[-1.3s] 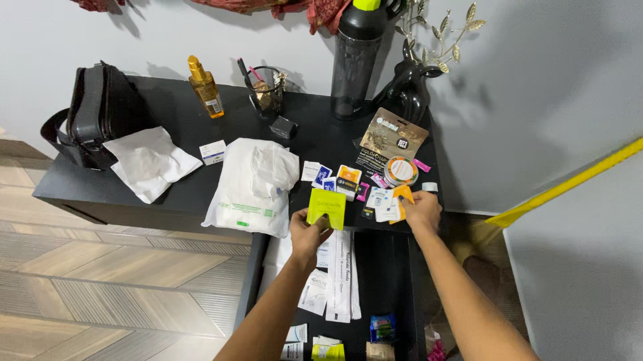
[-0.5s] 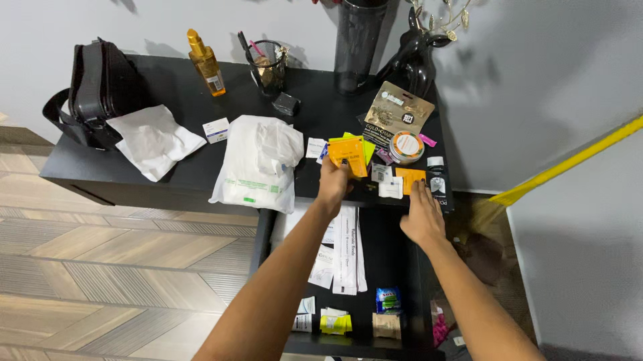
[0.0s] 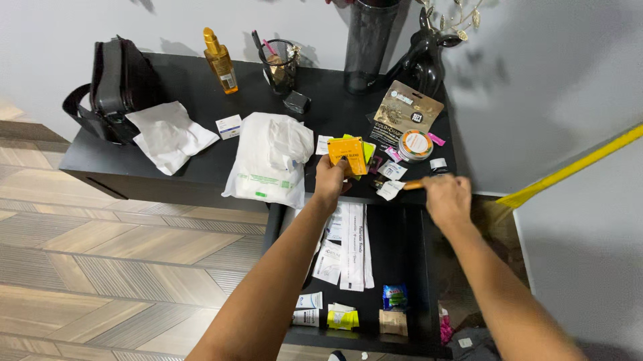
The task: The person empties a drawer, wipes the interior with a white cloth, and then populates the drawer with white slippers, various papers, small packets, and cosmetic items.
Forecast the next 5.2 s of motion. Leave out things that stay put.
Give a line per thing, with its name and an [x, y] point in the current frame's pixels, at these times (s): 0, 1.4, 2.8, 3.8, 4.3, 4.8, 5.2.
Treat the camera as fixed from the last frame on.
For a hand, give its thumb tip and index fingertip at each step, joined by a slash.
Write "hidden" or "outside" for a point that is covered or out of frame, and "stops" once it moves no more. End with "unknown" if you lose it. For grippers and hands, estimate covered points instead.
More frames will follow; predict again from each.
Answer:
lime green packet: [366, 151] [378, 158] [388, 249] hidden hidden hidden hidden
orange packet: [414, 185] [370, 169] [391, 260] [384, 262] [392, 250] stops
white sachet: [390, 190] [390, 190] [390, 190] [390, 190] [390, 190] [376, 176] [364, 164]
left hand: [343, 161]/[343, 157] [361, 174]/[352, 155] [399, 273]/[373, 256] [363, 239]/[358, 242] [392, 206]/[386, 194] [380, 185]/[386, 178] [353, 164]/[351, 164]
right hand: [434, 189]/[424, 185] [371, 182]/[374, 167] [406, 249]/[406, 230] [392, 276]/[382, 243] [411, 197]/[410, 189] [392, 175]/[413, 159] [399, 167]/[408, 157]

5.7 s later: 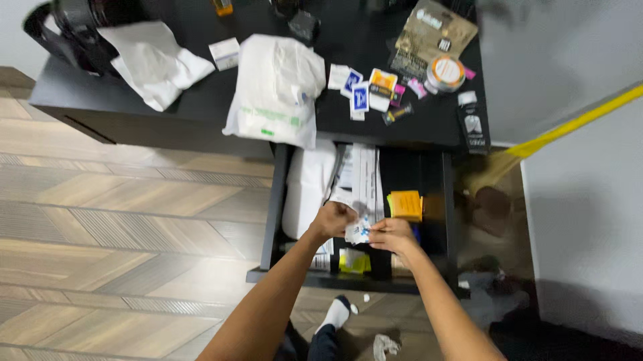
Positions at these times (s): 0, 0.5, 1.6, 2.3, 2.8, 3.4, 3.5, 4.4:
white sachet: [357, 231] [353, 252] [349, 268] stops
white sachet with blue print: [362, 227] [355, 248] stops
black sachet: [380, 91] [380, 91] hidden [414, 148] [383, 240] [370, 261] stops
black and gold sachet: [398, 113] [398, 113] [399, 126] [421, 150] [391, 243] [381, 265] stops
left hand: [351, 215]/[358, 214] [345, 239]/[351, 237] [379, 111]/[381, 105] [408, 154]/[411, 148] [378, 240]/[372, 234] [389, 173]/[374, 180] [385, 135]/[371, 140] [338, 118]/[334, 104]
right hand: [370, 235]/[372, 228] [363, 252]/[367, 242] [404, 139]/[405, 122] [417, 161]/[418, 157] [391, 250]/[397, 242] [416, 195]/[417, 192] [426, 161]/[427, 158] [378, 120]/[388, 78]

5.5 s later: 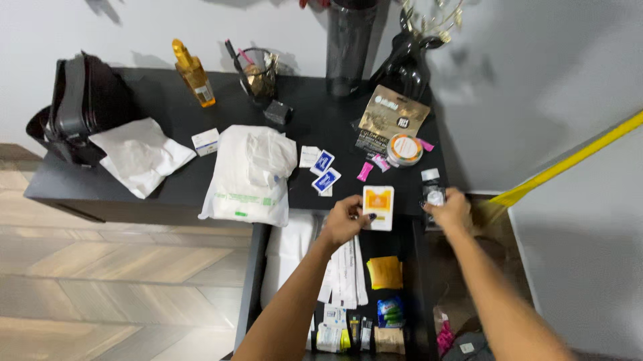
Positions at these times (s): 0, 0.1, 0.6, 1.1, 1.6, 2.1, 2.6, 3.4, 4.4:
white and orange sachet: [378, 207] [375, 215] [359, 243] [365, 221] [370, 213] [374, 231] stops
black Pond's pouch with white cap: [434, 197] [425, 226] [395, 234] [385, 218] [384, 212] [383, 228] stops
round tin with orange and white lid: [404, 150] [404, 150] [404, 150] [404, 150] [404, 150] [404, 150] [392, 147] [278, 326] [301, 305]
left hand: [368, 223]/[370, 212] [367, 227]/[370, 218] [357, 251]/[350, 246] [359, 229]/[354, 218] [362, 231]/[358, 220] [353, 222]/[354, 214] [290, 235]/[293, 225] [295, 314]/[300, 295] [288, 318]/[296, 307]
right hand: [425, 207]/[441, 198] [424, 232]/[425, 227] [398, 247]/[410, 227] [383, 243]/[386, 221] [380, 239]/[379, 219] [385, 209]/[388, 197] [393, 163]/[428, 133] [305, 325]/[304, 289] [328, 304]/[330, 283]

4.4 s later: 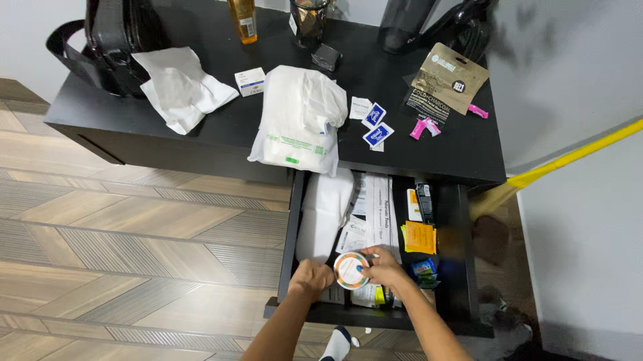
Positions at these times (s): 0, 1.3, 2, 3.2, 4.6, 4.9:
round tin with orange and white lid: [352, 270] [367, 289] [368, 291] [355, 293] stops
pink wrapped candy: [418, 128] [418, 128] [418, 128] [418, 128] [418, 180] [392, 253]
pink and white wrapped candy: [432, 126] [432, 126] [432, 126] [432, 126] [424, 184] [397, 254]
left hand: [318, 286]/[326, 276] [314, 287]/[320, 275] [334, 284]/[339, 277] [361, 220]/[362, 211] [412, 181]/[418, 176] [382, 250]/[376, 249]
right hand: [363, 275]/[362, 254] [377, 283]/[369, 270] [374, 289]/[370, 271] [397, 193]/[403, 199] [426, 192]/[426, 184] [384, 260]/[385, 246]

